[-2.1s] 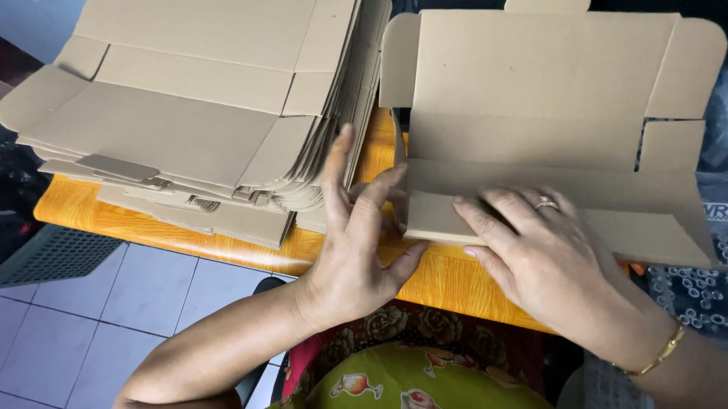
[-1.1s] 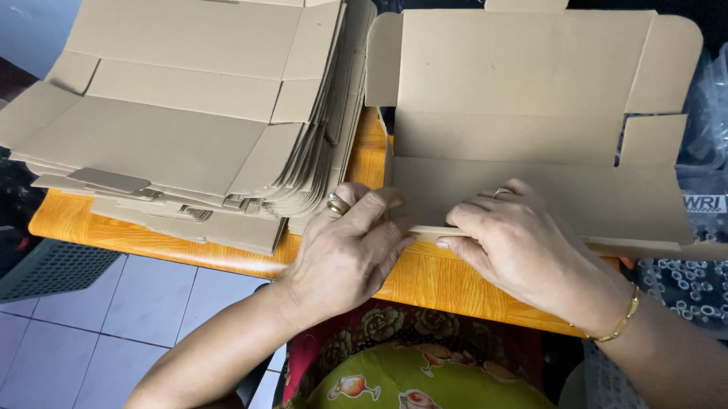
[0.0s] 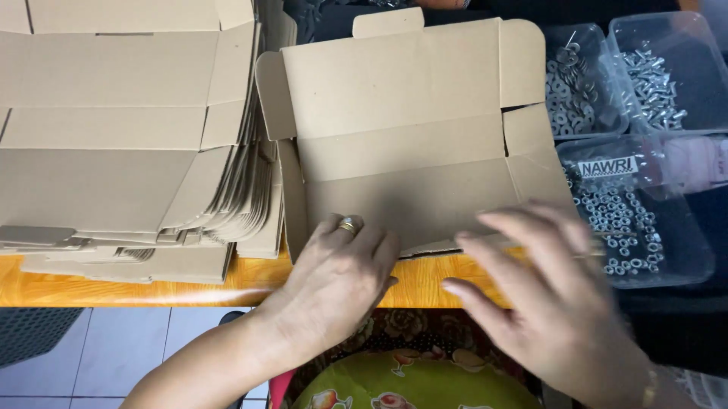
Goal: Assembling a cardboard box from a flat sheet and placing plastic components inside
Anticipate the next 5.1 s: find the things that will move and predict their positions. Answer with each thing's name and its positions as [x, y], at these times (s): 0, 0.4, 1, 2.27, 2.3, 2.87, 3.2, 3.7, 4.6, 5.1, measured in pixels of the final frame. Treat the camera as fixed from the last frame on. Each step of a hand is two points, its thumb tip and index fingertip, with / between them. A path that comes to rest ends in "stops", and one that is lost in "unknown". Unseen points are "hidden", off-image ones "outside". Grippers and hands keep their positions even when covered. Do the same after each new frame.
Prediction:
left hand: [394, 283]/[384, 253] [468, 290]/[470, 255] [492, 302]/[490, 248] [474, 292]/[518, 255] [474, 289]/[520, 255] [487, 297]/[508, 255] [498, 299]/[497, 240] [469, 282]/[498, 238] [472, 253]/[469, 258] [478, 254]/[469, 263]
right hand: [442, 284]/[465, 239] [592, 248]/[586, 217] [568, 233]/[567, 224] [571, 235]/[574, 225] [572, 236]/[574, 225] [578, 240]/[582, 231] [574, 235]/[580, 221] [562, 233]/[583, 213] [542, 276]/[558, 247] [524, 263]/[522, 254]

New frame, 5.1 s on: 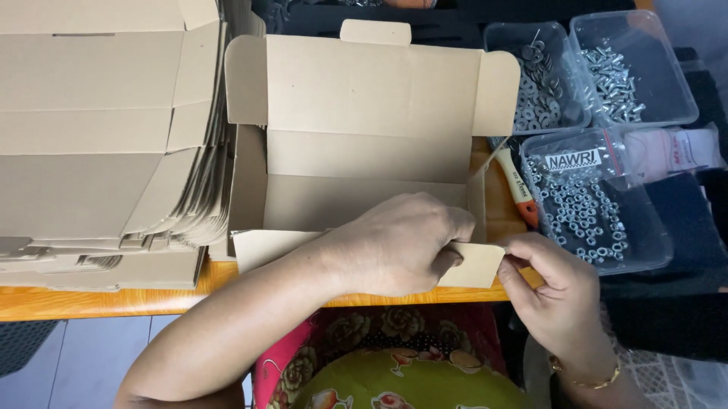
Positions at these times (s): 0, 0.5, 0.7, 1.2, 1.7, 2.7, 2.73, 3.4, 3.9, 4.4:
brown cardboard box: [371, 158] [371, 157] [369, 155] [368, 158] [374, 156] [384, 178] [386, 180] [390, 174] [393, 184] [391, 183]
left hand: [451, 251]/[443, 260] [455, 229]/[443, 221] [456, 226]/[443, 229] [430, 260]/[432, 266] [417, 282]/[422, 269] [357, 282]/[362, 292] [369, 286]/[363, 290] [403, 244]/[382, 218] [383, 226]/[384, 189] [374, 234]/[383, 191]
right hand: [498, 259]/[496, 250] [476, 284]/[485, 277] [475, 279]/[483, 254] [469, 287]/[493, 249] [478, 274]/[484, 263] [428, 280]/[452, 284] [431, 282]/[453, 287] [441, 280]/[446, 280] [439, 291]/[450, 288] [434, 239]/[425, 208]

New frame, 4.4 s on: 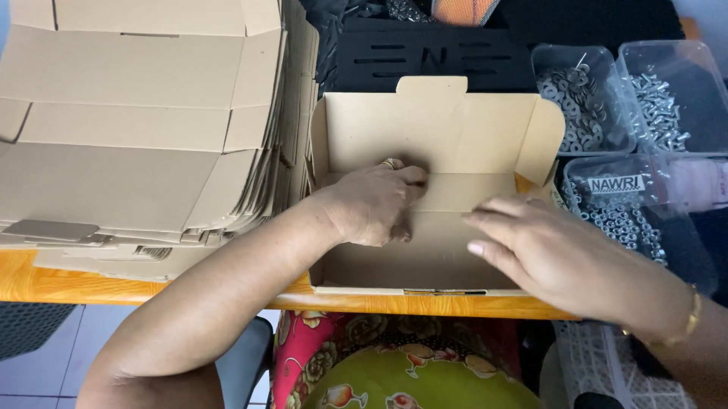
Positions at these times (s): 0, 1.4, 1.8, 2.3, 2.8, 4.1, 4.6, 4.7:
left hand: [408, 242]/[418, 200] [401, 241]/[408, 209] [400, 241]/[411, 206] [400, 234]/[405, 213] [391, 216]/[381, 198] [396, 201]/[382, 194] [386, 123]/[383, 112] [383, 126]/[378, 109]
right hand: [476, 251]/[464, 220] [537, 165]/[561, 113] [529, 149]/[546, 94] [471, 236]/[466, 210] [449, 229]/[439, 199] [453, 243]/[437, 216] [539, 127]/[542, 88] [520, 130]/[523, 91]

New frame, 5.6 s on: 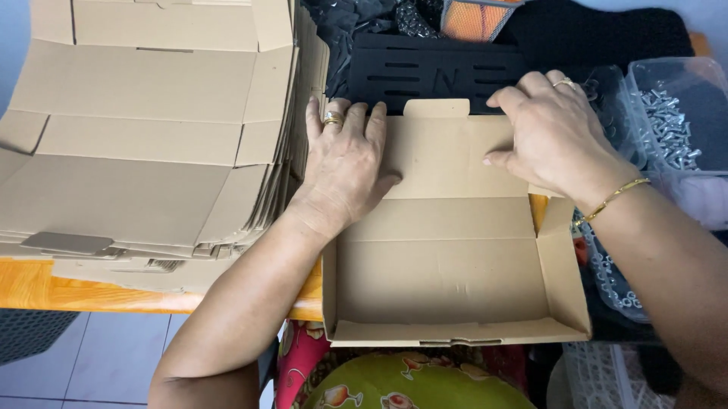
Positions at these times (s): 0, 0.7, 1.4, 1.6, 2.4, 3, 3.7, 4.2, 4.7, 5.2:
brown cardboard box: [441, 225] [444, 229] [445, 228] [445, 230] [460, 206] [454, 207] [450, 216] [450, 215] [447, 220] [449, 204]
left hand: [398, 181]/[378, 104] [399, 194]/[389, 118] [397, 195]/[390, 122] [398, 191]/[387, 117] [388, 157]/[389, 107] [415, 142]/[394, 138] [409, 159]/[400, 145] [353, 170]/[324, 145] [338, 176]/[323, 167] [337, 180]/[314, 164]
right hand: [488, 164]/[494, 102] [484, 167]/[481, 111] [447, 160]/[447, 101] [452, 150]/[456, 126] [493, 121]/[510, 100] [461, 258]/[448, 219] [459, 259]/[444, 211] [458, 255]/[445, 214] [555, 236]/[567, 240] [560, 191]/[614, 159]

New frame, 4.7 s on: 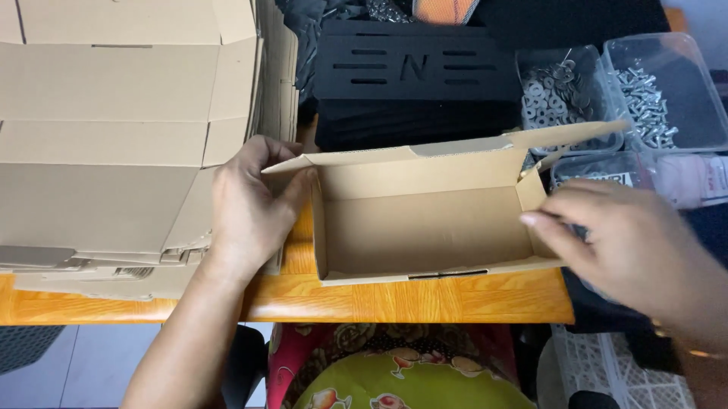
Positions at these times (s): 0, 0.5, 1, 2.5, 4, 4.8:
brown cardboard box: [423, 212] [425, 196] [423, 210] stops
left hand: [309, 173]/[293, 164] [309, 177]/[283, 161] [323, 183]/[307, 167] [316, 167]/[315, 160] [296, 192]/[315, 173] [297, 185]/[315, 171]
right hand: [532, 224]/[545, 227] [537, 177]/[589, 141] [545, 169]/[580, 135] [409, 241]/[394, 208] [484, 87]/[479, 63] [531, 99]/[527, 96]

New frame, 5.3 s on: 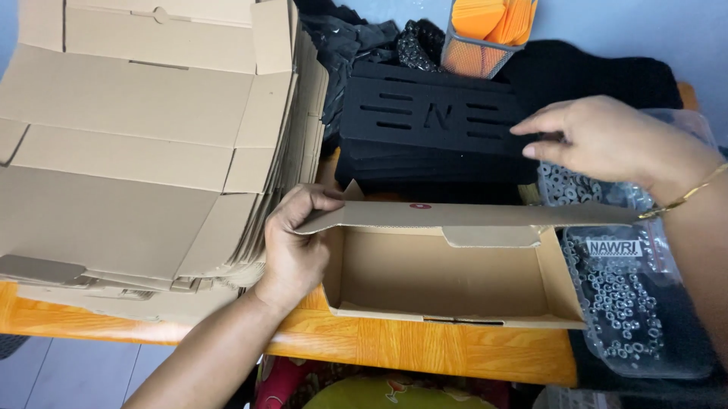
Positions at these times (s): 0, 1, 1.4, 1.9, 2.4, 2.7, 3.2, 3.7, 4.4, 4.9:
left hand: [317, 226]/[341, 212] [332, 217]/[316, 184] [343, 227]/[312, 203] [362, 249]/[349, 208] [398, 238]/[390, 232] [387, 237]/[408, 228] [408, 224]/[395, 224] [403, 221]/[393, 214] [403, 221]/[388, 210] [409, 217]/[388, 207]
right hand: [529, 153]/[513, 133] [544, 125]/[546, 93] [552, 104]/[553, 100] [558, 96]/[558, 84] [381, 64]/[378, 53] [354, 75]/[355, 42] [376, 67]/[363, 74] [370, 39]/[366, 47] [391, 35]/[371, 35] [391, 20]/[389, 28]

